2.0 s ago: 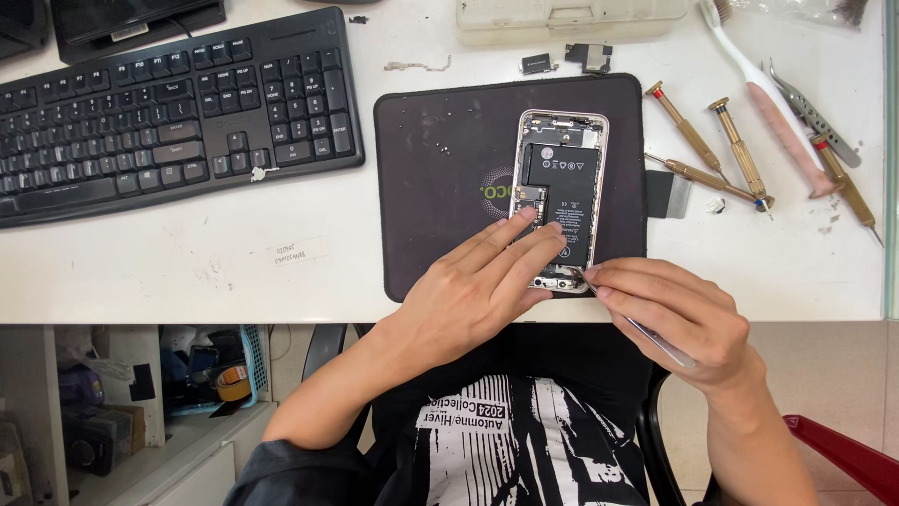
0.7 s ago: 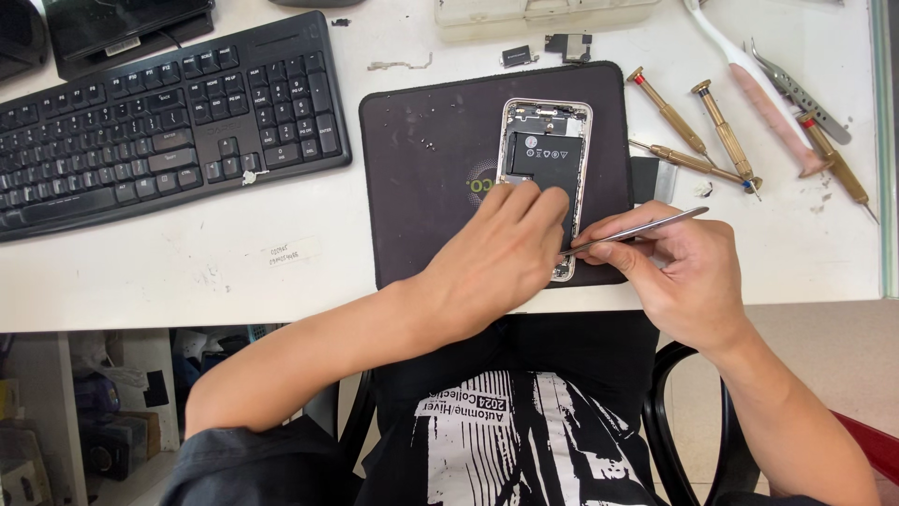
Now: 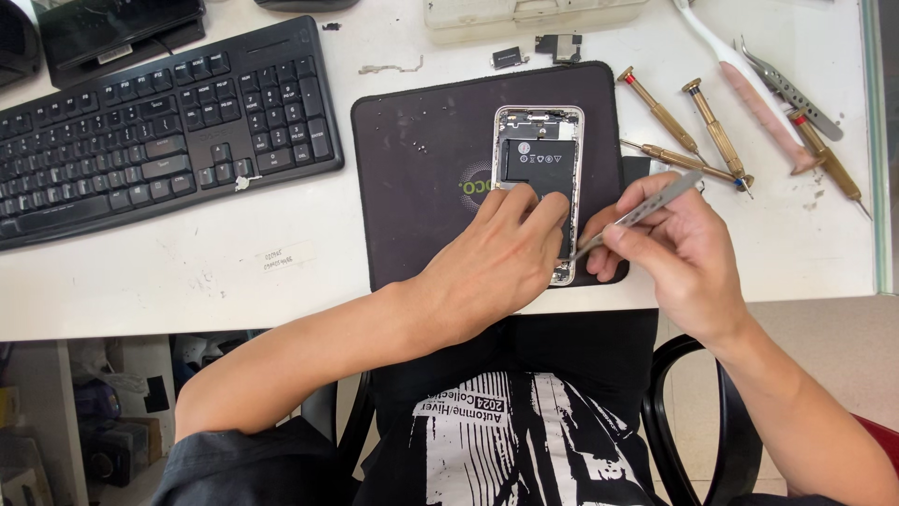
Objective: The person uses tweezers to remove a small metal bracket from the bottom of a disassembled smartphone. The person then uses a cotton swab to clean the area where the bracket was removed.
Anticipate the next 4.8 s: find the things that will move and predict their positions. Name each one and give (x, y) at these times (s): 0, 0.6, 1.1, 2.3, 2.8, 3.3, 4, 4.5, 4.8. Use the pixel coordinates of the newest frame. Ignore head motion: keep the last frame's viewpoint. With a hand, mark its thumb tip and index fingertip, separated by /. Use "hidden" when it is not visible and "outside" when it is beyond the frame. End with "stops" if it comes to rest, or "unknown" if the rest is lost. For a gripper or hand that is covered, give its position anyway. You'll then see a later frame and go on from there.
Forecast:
curved silver tweezers: (639, 212) (641, 201) (736, 226) (659, 269) (658, 276) (654, 278) (658, 280) (652, 283) (653, 272)
left hand: (517, 257)/(525, 240) (525, 264)/(538, 234) (509, 318)/(557, 242) (504, 311)/(568, 220) stops
right hand: (619, 231)/(624, 212) (620, 223)/(644, 175) (719, 223)/(708, 221) (613, 265)/(609, 249) (613, 268)/(607, 255) (606, 277)/(609, 257) (615, 271)/(612, 256) (612, 270)/(602, 253) (607, 264)/(604, 251)

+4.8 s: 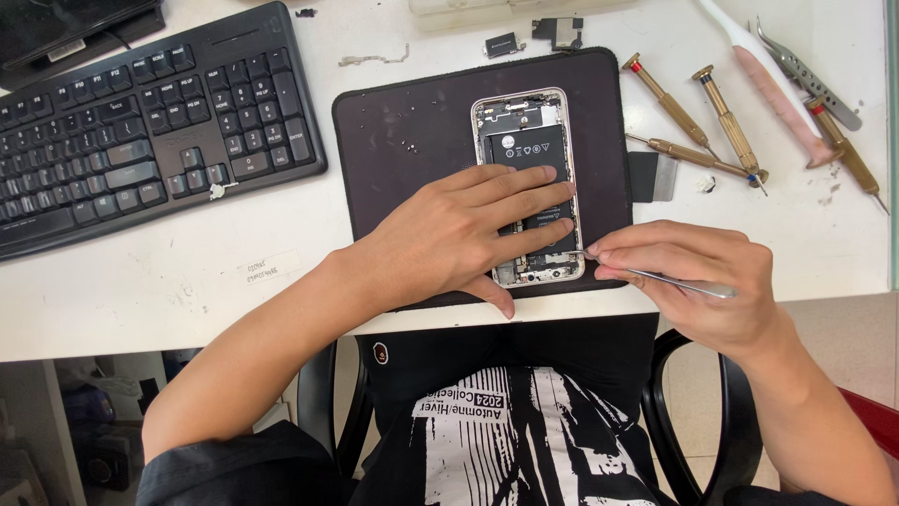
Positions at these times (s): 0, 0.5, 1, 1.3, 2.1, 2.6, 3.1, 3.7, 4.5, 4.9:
curved silver tweezers: (655, 275) (650, 273) (652, 272) (646, 299) (649, 297) (650, 292) (660, 293) (656, 285) (649, 283) (650, 279)
right hand: (607, 267)/(603, 254) (603, 266)/(600, 256) (603, 271)/(603, 259) (601, 289)/(604, 270) (604, 283)/(599, 269) (604, 280)/(598, 269) (603, 283)/(613, 266) (610, 272)/(608, 258) (600, 277)/(598, 260) (602, 272)/(596, 257)

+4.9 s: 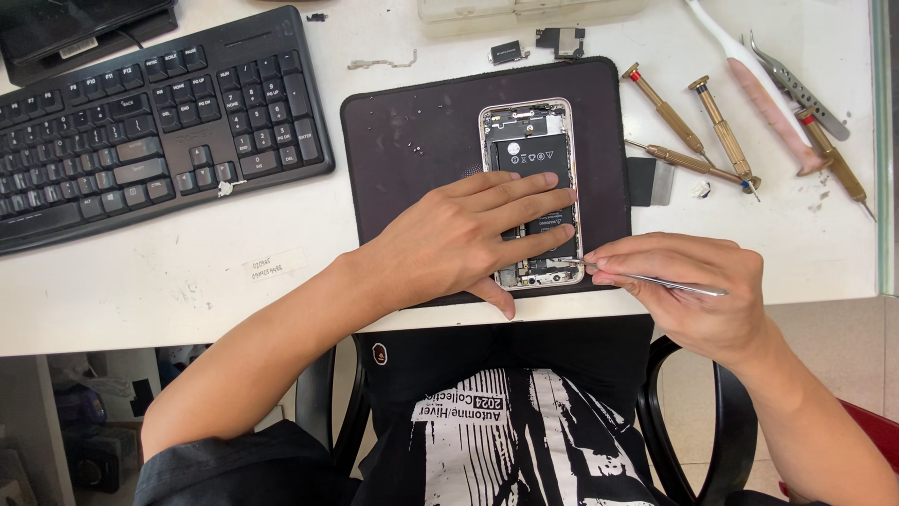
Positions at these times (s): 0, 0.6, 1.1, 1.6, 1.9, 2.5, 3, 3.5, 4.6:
curved silver tweezers: (652, 280) (655, 287) (654, 298) (649, 289) (651, 285) (651, 289) (651, 285) (655, 275) (697, 222)
left hand: (503, 321)/(565, 234) (507, 324)/(566, 235) (506, 323)/(564, 234) (505, 322)/(563, 233) (505, 325)/(564, 236) (508, 327)/(563, 237) (505, 325)/(564, 236) (534, 322)/(559, 239) (542, 285)/(544, 266)
right hand: (605, 273)/(599, 258) (611, 274)/(610, 259) (606, 283)/(601, 269) (605, 277)/(600, 263) (606, 280)/(603, 266) (610, 282)/(605, 267) (613, 279)/(603, 266) (616, 270)/(609, 260) (651, 240)/(651, 220)

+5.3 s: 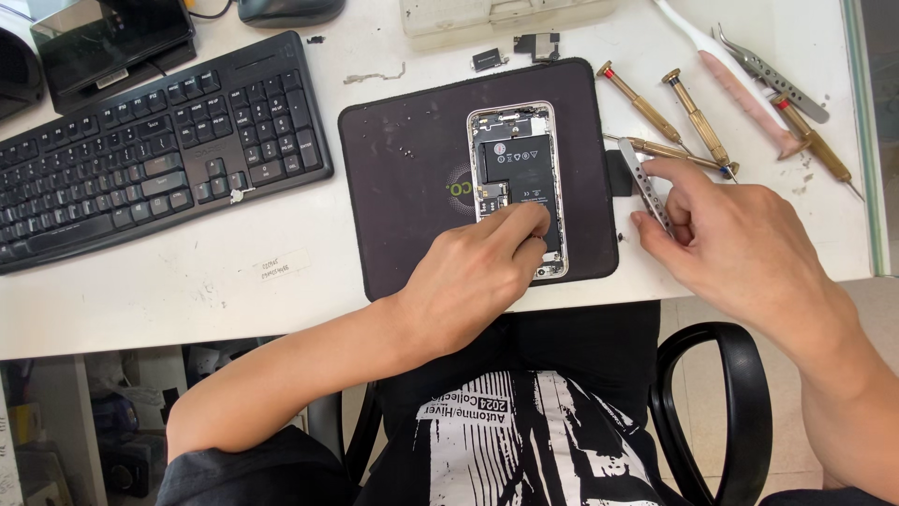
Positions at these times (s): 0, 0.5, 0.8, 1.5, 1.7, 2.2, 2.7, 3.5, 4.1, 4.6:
curved silver tweezers: (649, 197) (654, 261) (638, 271) (625, 286) (621, 293) (618, 284) (610, 285) (607, 273) (605, 212) (632, 198)
left hand: (513, 264)/(520, 253) (527, 289)/(539, 246) (530, 288)/(538, 253) (528, 282)/(531, 257) (526, 283)/(530, 258) (514, 276)/(522, 255) (516, 284)/(523, 243) (514, 284)/(522, 244) (531, 267)/(526, 252) (494, 270)/(501, 255)
right hand: (636, 221)/(656, 175) (619, 259)/(607, 242) (600, 268)/(590, 245) (593, 279)/(579, 263) (594, 280)/(573, 260) (592, 280)/(573, 262) (582, 281)/(568, 261) (587, 270)/(565, 260) (577, 234)/(564, 230) (612, 215)/(597, 219)

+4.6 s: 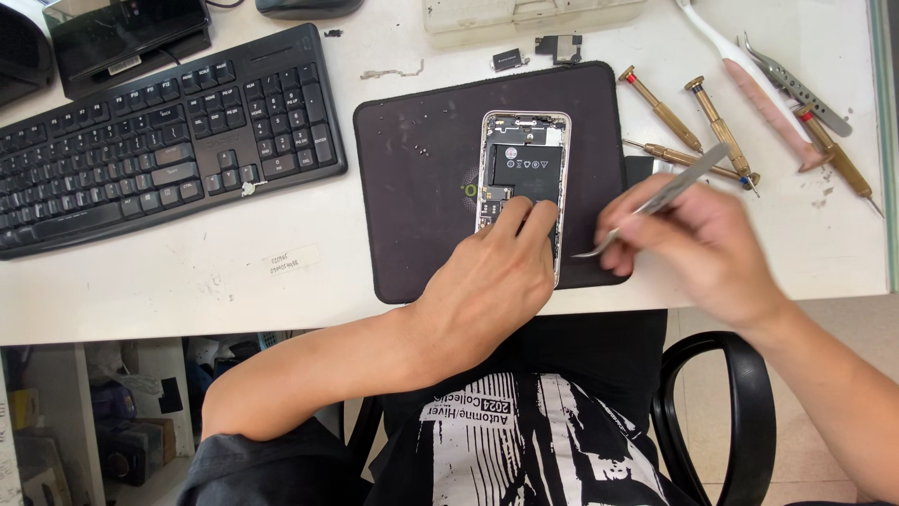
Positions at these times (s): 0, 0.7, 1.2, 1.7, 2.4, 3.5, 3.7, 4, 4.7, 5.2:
curved silver tweezers: (652, 205) (634, 171) stops
left hand: (507, 273)/(515, 258) (515, 274)/(515, 260) (516, 271)/(524, 241) (520, 268)/(528, 254) (527, 259)/(518, 252) (517, 302)/(520, 244) (517, 300)/(520, 245) (515, 302)/(518, 247) (544, 278)/(535, 254) (542, 276)/(543, 259)
right hand: (629, 221)/(613, 225) (594, 254)/(632, 170) (542, 297)/(544, 241) (542, 288)/(546, 239) (530, 270)/(536, 253) (541, 277)/(539, 264) (543, 280)/(541, 267) (548, 287)/(547, 275) (554, 265)/(549, 252) (589, 251)/(575, 236)

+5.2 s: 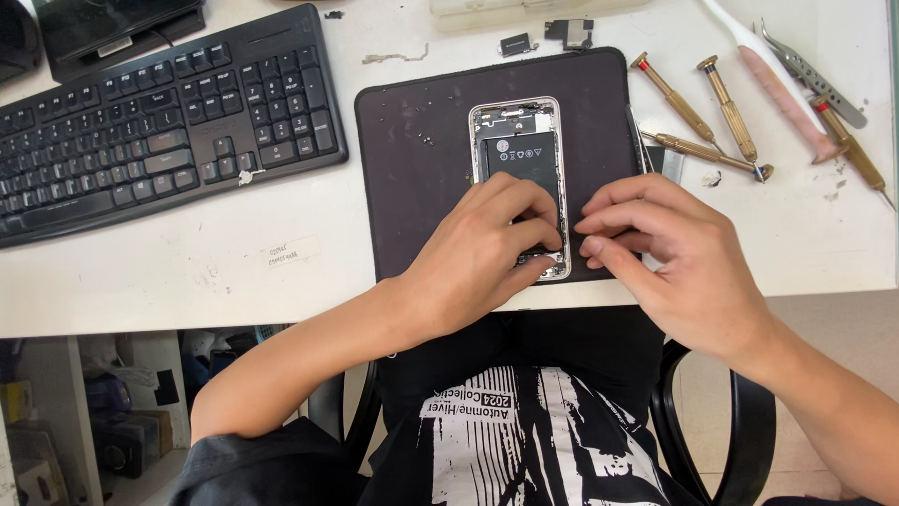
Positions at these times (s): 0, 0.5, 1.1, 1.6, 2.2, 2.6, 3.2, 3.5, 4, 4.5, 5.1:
curved silver tweezers: (643, 155) (648, 175) (687, 230) (667, 256) (647, 290) (618, 279) (603, 269) (600, 270) (592, 262) (594, 265) (596, 272)
left hand: (546, 269)/(548, 252) (526, 264)/(527, 257) (543, 263)/(538, 249) (542, 285)/(542, 253) (537, 276)/(546, 225) (544, 270)/(549, 222) (545, 270)/(548, 222) (546, 273)/(549, 225) stops
right hand: (595, 244)/(581, 228) (621, 219)/(652, 167) (653, 243)/(653, 232) (642, 265)/(634, 229) (638, 298)/(639, 272) (615, 280)/(617, 258) (605, 274)/(603, 256) (606, 271)/(601, 255) (605, 268)/(596, 253) (610, 273)/(602, 256) (609, 275)/(600, 259)

